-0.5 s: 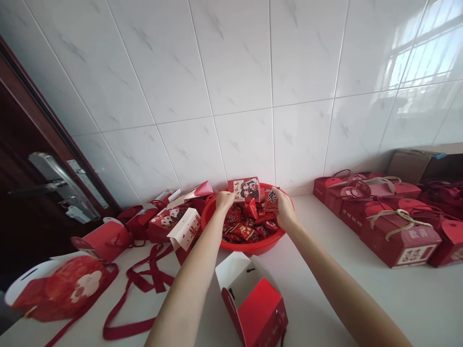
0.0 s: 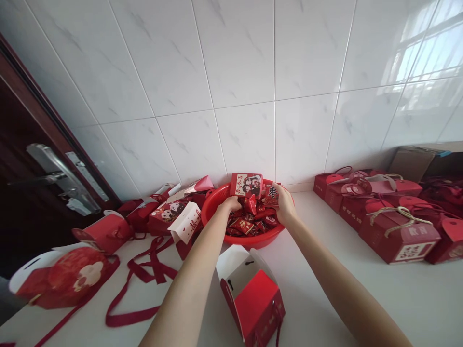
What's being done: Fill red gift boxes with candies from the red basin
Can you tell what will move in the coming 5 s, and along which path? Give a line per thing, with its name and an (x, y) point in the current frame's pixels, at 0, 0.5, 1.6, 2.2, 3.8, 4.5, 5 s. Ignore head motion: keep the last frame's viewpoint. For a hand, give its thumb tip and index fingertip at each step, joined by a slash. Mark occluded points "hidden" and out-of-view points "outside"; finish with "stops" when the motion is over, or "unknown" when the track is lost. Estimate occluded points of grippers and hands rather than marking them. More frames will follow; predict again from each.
bunch of red candy packets: (271, 195) (269, 195) (265, 200) stops
left hand: (240, 211)/(241, 205) (243, 201)/(243, 198) (250, 189)/(252, 192) (240, 203)/(251, 190) (247, 220)/(247, 213) (252, 195)/(252, 199) (253, 189)/(253, 187)
right hand: (271, 183)/(268, 188) (270, 184)/(266, 186) (262, 190)/(263, 194) stops

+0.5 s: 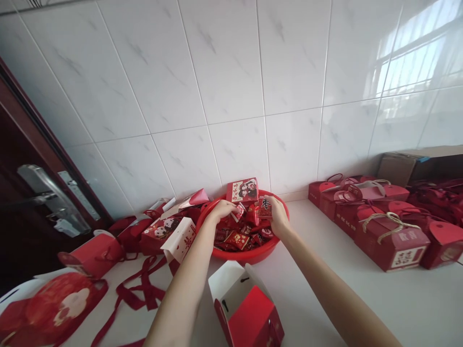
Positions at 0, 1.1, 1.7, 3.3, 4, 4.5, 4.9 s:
small red box with cartoon couple: (243, 191) (237, 199) stops
left hand: (239, 213)/(239, 210) (244, 201)/(248, 203) (236, 216)/(246, 201) (244, 232)/(243, 225) (247, 207)/(247, 210) (248, 200)/(248, 199) unknown
right hand: (264, 196)/(261, 197) (257, 201)/(258, 205) (258, 200)/(260, 205) (259, 200)/(263, 204) (258, 200)/(262, 203) (256, 202)/(258, 205) (255, 203)/(256, 206)

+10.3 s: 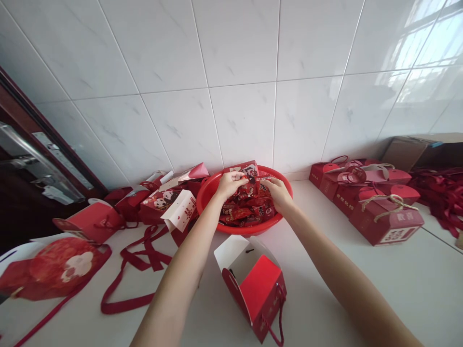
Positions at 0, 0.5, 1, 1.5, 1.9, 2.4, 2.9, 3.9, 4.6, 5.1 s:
left hand: (248, 180)/(246, 175) (238, 188)/(237, 182) (254, 197)/(261, 199) (253, 202)/(260, 202) (256, 207)/(255, 205) (250, 216)/(253, 214) (246, 201)/(250, 200) (254, 226)/(256, 220) (253, 203)/(255, 201) (249, 190)/(252, 183)
right hand: (259, 180)/(257, 182) (261, 179)/(261, 180) (266, 179)/(269, 181) (267, 178)/(267, 180) (266, 178)/(267, 180) (265, 178)/(265, 180) (265, 178)/(265, 180) (264, 178)/(264, 180) (268, 177)/(269, 178) (268, 177)/(270, 180)

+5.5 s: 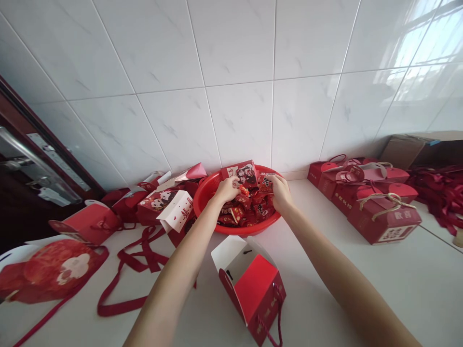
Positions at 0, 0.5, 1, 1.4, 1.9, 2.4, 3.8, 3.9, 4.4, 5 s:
bunch of red candy packets: (265, 187) (259, 194) (258, 190) (261, 186) (261, 189) (262, 184) (265, 181) stops
left hand: (239, 192)/(241, 182) (247, 183)/(250, 183) (249, 183)/(251, 180) (256, 182)/(251, 185) (250, 177)/(251, 182) (242, 229)/(243, 226) (246, 180)/(246, 182) (245, 179)/(246, 180) (246, 183)/(243, 183) (246, 190)/(238, 182)
right hand: (265, 177)/(265, 178) (253, 183)/(253, 183) (250, 186)/(253, 182) (257, 183)/(259, 179) (256, 179)/(258, 179) (260, 177)/(263, 178) (265, 174)/(267, 176) stops

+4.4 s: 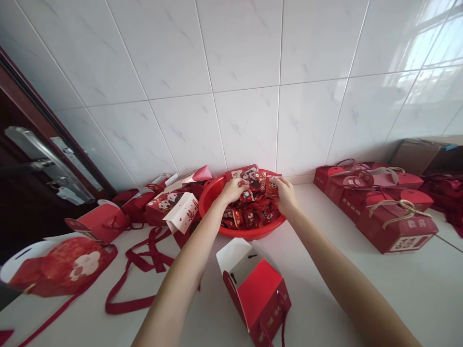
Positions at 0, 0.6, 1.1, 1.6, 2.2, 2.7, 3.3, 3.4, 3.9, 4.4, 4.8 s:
bunch of red candy packets: (269, 186) (270, 186) (263, 190) (266, 187) (266, 183) (263, 185) (264, 183) (263, 184) (262, 184) (258, 184) (252, 191)
left hand: (251, 187)/(248, 186) (251, 193)/(243, 185) (249, 177)/(246, 185) unknown
right hand: (268, 179)/(272, 181) (269, 178)/(271, 180) (264, 180)/(264, 182) (262, 178)/(265, 181) (268, 175)/(269, 178) (264, 176)/(266, 179) (264, 175)/(266, 179) (264, 175)/(266, 179) (265, 175)/(267, 178) (263, 173)/(262, 174) (255, 178)/(250, 176)

